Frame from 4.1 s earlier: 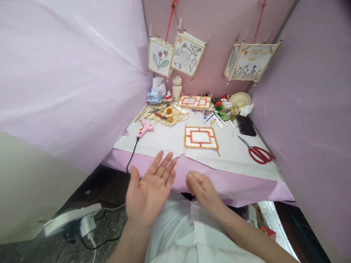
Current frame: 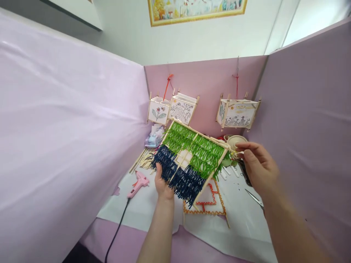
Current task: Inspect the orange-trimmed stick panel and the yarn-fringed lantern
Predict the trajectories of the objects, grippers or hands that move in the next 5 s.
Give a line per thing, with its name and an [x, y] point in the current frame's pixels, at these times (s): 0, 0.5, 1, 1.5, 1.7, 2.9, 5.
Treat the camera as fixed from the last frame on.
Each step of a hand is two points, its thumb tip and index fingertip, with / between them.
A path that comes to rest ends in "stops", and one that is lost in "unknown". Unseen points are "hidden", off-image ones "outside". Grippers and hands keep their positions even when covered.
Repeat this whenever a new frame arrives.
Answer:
yarn-fringed stick lantern: [189, 161] [183, 157] [174, 153] [195, 157] [196, 156] [203, 160] [185, 178]
left hand: [160, 163]/[168, 157] [165, 166]/[170, 159] [194, 181]/[194, 176] [188, 183]/[187, 182] [173, 177]/[176, 175] [179, 181]/[179, 170] unknown
right hand: [245, 150]/[238, 145] [197, 123]/[196, 123] [196, 122]/[195, 128] [213, 125]/[212, 130] [216, 126]/[215, 131] [220, 132]/[222, 138] [196, 148]/[205, 152]

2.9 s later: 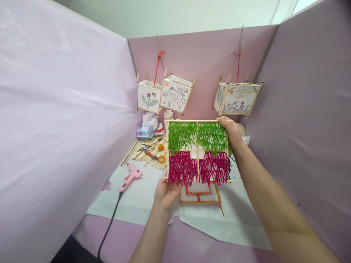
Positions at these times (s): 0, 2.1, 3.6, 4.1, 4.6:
yarn-fringed stick lantern: [198, 152] [177, 176] [194, 155] [180, 149] [185, 156]
right hand: [217, 119]/[220, 126] [189, 141]/[200, 144] [139, 144]/[153, 130] outside [229, 125]/[220, 128]

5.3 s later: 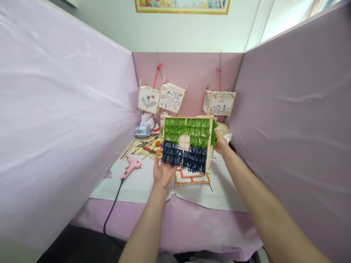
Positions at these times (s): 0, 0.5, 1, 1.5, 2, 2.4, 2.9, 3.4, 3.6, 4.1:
right hand: [213, 128]/[209, 131] [210, 135]/[203, 143] [223, 132]/[219, 134] [201, 144]/[202, 141] [206, 131]/[207, 135] [209, 135]/[206, 132] [203, 148]/[202, 144] [204, 148]/[203, 144] [204, 147]/[203, 144] [205, 132]/[205, 129]

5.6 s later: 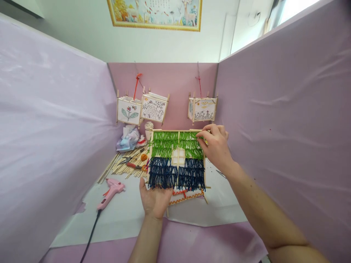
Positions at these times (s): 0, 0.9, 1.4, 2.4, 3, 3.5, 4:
left hand: [145, 177]/[151, 168] [145, 177]/[151, 168] [145, 177]/[151, 168] [147, 178]/[152, 172] [154, 178]/[159, 173] stops
right hand: [200, 137]/[197, 138] [206, 130]/[206, 126] [203, 128]/[198, 128] unknown

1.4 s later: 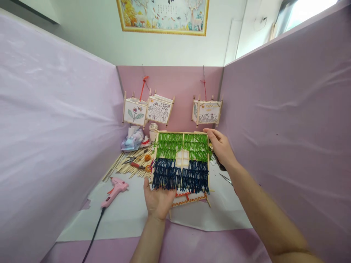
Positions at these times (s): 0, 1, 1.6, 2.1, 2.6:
left hand: [149, 177]/[156, 168] [151, 178]/[157, 172] [158, 179]/[163, 174] stops

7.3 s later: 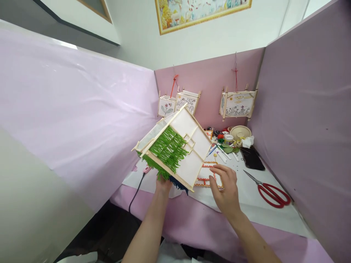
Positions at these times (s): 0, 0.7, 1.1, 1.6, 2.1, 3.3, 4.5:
yarn-fringed stick lantern: hidden [173, 150] [174, 150] [175, 151] [175, 152] [177, 152] [192, 144]
right hand: [212, 177]/[211, 170] [222, 177]/[220, 173] [222, 177]/[219, 173] [213, 179]/[212, 175] [201, 184]/[206, 170] [190, 188]/[204, 166] unknown

